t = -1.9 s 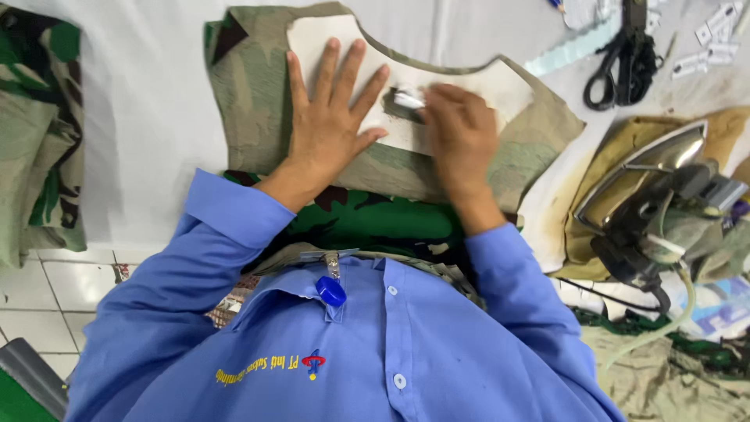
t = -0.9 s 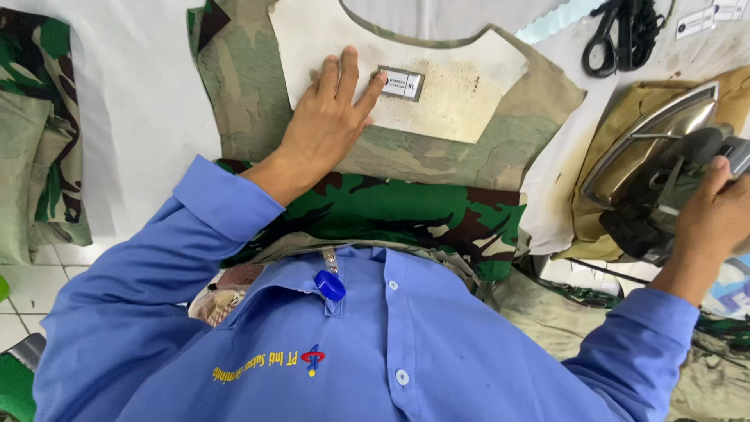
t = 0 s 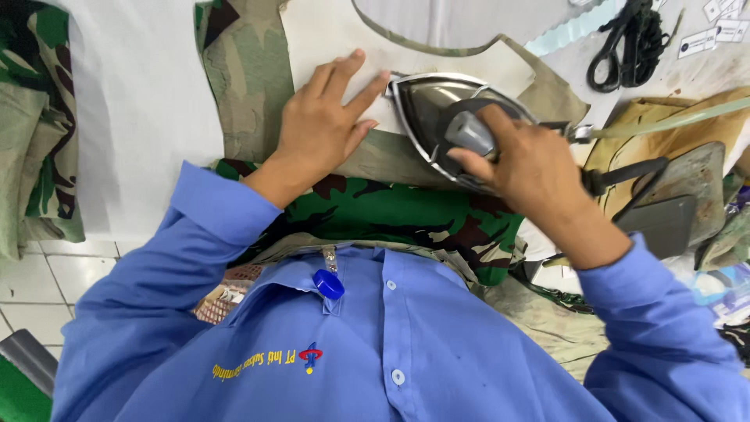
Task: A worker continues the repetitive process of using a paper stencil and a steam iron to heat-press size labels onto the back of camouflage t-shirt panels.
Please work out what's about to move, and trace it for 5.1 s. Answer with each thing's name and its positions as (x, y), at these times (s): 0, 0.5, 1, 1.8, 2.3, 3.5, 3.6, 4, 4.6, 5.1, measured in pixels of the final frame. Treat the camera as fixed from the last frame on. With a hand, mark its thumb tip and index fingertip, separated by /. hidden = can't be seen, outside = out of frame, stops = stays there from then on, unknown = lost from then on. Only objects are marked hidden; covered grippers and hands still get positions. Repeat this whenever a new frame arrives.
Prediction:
white paper stencil: (393, 68) (399, 82) (262, 39) (262, 39) (262, 39) hidden hidden (399, 95) (404, 79) (404, 79)
steam iron: (480, 131) (570, 185) (657, 192) stops
camouflage t-shirt panel: (381, 215) (381, 215) (381, 215) (368, 172) (378, 131) (379, 118) (393, 144) stops
left hand: (372, 121)/(386, 79) (293, 25)/(289, 19) (185, 81)/(171, 77) (300, 148)/(307, 144) (289, 18)/(287, 16) unknown
right hand: (453, 162)/(486, 134) (606, 164)/(603, 154) (581, 218)/(584, 214) (483, 190)/(486, 190) (546, 96)/(546, 113) (526, 112)/(527, 97) (525, 117)/(522, 104) (510, 101)/(522, 123) (479, 5)/outside outside

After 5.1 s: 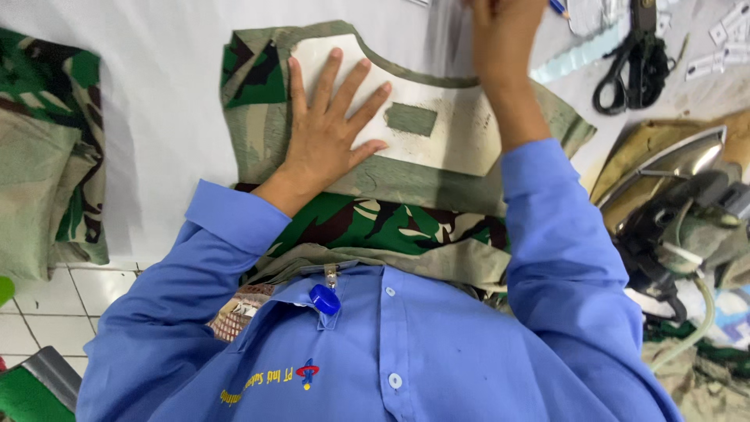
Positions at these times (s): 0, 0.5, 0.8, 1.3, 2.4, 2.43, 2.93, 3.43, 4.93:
white paper stencil: (408, 108) (408, 108) (408, 108) (408, 108) (408, 108) (408, 108) (408, 108) (409, 121) (217, 42)
steam iron: (674, 213) (674, 213) (674, 213) (674, 213) (517, 167) (498, 164) (469, 159) (668, 210) (674, 220)
white XL size label: hidden (477, 134) (413, 122) (416, 122) (413, 122) (411, 123) (410, 126) (409, 129) hidden
left hand: (387, 151)/(392, 92) (386, 149)/(390, 101) (382, 150)/(389, 100) (381, 152)/(401, 116) (382, 156)/(398, 119) (382, 156)/(398, 119) (343, 104)/(316, 59) (302, 67)/(291, 81) (358, 107)/(396, 91)
right hand: outside/(487, 24) (497, 137)/(488, 142) (425, 125)/(431, 115) (428, 159)/(425, 129) (525, 193)/(551, 155) (505, 196)/(527, 153) (455, 190)/(485, 160) (735, 208)/(730, 200) (528, 123)/(514, 98)

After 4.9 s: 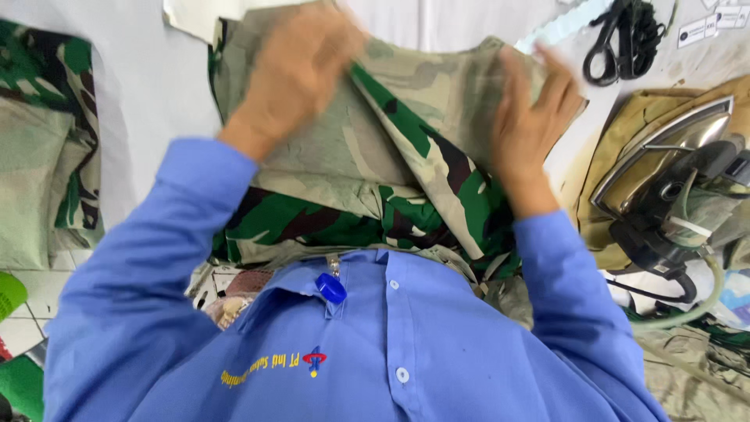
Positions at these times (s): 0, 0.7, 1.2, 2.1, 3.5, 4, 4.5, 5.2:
white paper stencil: (199, 14) (199, 14) (328, 23) (397, 82) stops
white XL size label: hidden hidden hidden hidden hidden (478, 83) (483, 83) (400, 98)
camouflage t-shirt panel: (393, 129) (375, 112) (384, 137) stops
left hand: (345, 81)/(380, 58) (236, 60)/(201, 29) (228, 4)/outside (383, 123)/(378, 63) (385, 120)/(377, 62) (387, 120)/(379, 63) (386, 123)/(380, 63) (376, 123)/(373, 64)
right hand: (517, 86)/(501, 61) (533, 65)/(522, 66) (513, 88)/(512, 66) (498, 65)/(521, 40) unknown

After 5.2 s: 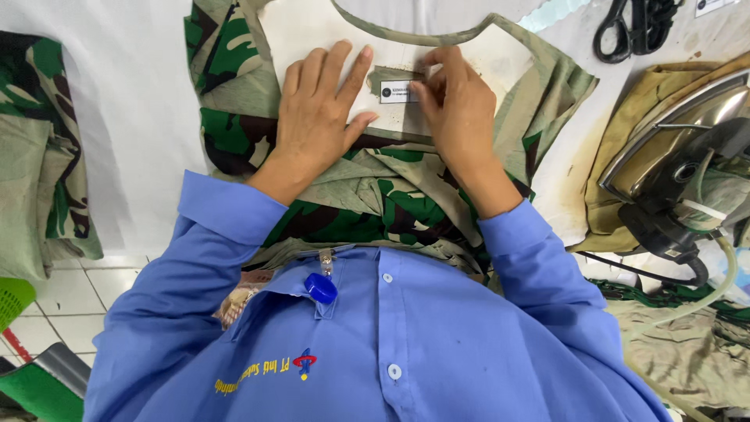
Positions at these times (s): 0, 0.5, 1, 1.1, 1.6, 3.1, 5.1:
white paper stencil: (394, 70) (394, 70) (394, 70) (394, 70) (394, 70) (173, 52) hidden
steam iron: (682, 170) (682, 170) (686, 170) (685, 168) (512, 129) (689, 168) (689, 168)
camouflage t-shirt panel: hidden hidden hidden hidden hidden (369, 200) (384, 136)
left hand: (374, 116)/(370, 55) (366, 115)/(385, 75) (364, 121)/(381, 75) (363, 120)/(377, 74) (367, 116)/(379, 78) (250, 111)/(222, 70) outside
right hand: (417, 89)/(427, 78) (430, 117)/(409, 91) (743, 164)/(748, 182) (737, 163)/outside (526, 145)/(547, 110) (477, 212)/(491, 184) (502, 104)/(509, 81)

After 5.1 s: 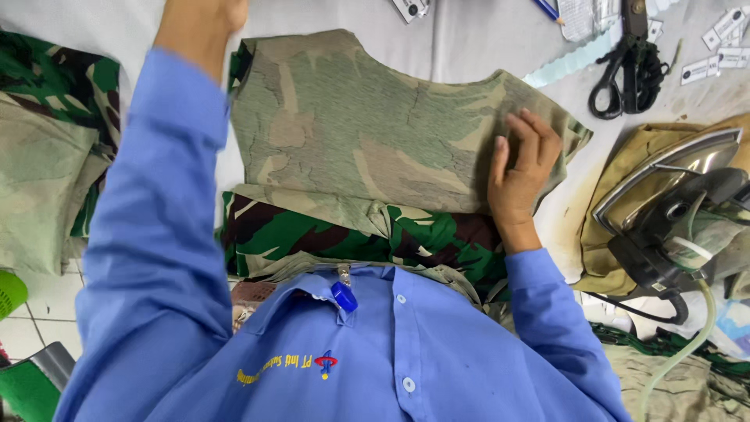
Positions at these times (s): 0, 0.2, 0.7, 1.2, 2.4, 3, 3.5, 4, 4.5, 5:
white paper stencil: hidden (425, 103) (410, 103) (409, 103) (409, 103) (409, 103) (409, 103) (409, 103) (409, 103) (408, 109)
steam iron: (677, 217) (677, 217) (677, 217) (677, 217) (677, 217) (677, 217) (671, 207) (621, 193) (472, 151) (603, 213)
white XL size label: hidden hidden hidden hidden (493, 118) (417, 111) (413, 112) (412, 116) (409, 119) (406, 122)
left hand: outside (315, 78)/(304, 72) (330, 80)/(313, 36) (387, 139)/(391, 84) (382, 135)/(390, 88) (381, 128)/(401, 104) (355, 127)/(396, 105) (351, 129)/(397, 108) (370, 141)/(389, 102) (315, 66)/(295, 42)
right hand: (503, 142)/(509, 122) (612, 155)/(543, 103) (508, 103)/(521, 123) (474, 56)/(472, 45) (497, 144)/(499, 142) (453, 137)/(486, 107) (729, 201)/(727, 197) (680, 186)/(685, 166) (454, 184)/(482, 150) (663, 188)/(647, 181)

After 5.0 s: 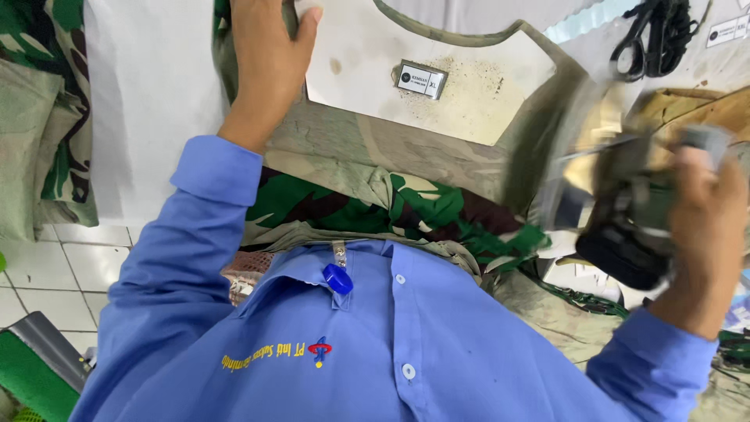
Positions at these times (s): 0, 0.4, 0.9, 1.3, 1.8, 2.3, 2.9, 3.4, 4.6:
white paper stencil: (418, 69) (351, 31) hidden hidden hidden hidden hidden outside outside
steam iron: (621, 188) (681, 188) stops
camouflage t-shirt panel: hidden (372, 209) (399, 182) (398, 177) (406, 217) (396, 160) (382, 104) (409, 104) (369, 100)
left hand: (317, 14)/outside outside (350, 189)/(337, 181) (345, 189)/(333, 182) (342, 223)/(338, 222) (258, 151)/(246, 135) (281, 7)/outside (318, 23)/(323, 9) outside
right hand: (688, 162)/(669, 155) (666, 185)/(680, 192) (493, 186)/(507, 171) (481, 187)/(490, 179) (511, 218)/(504, 213) (560, 218)/(562, 208) (469, 153)/(494, 130) (550, 65)/(540, 60) (452, 108)/(481, 50)

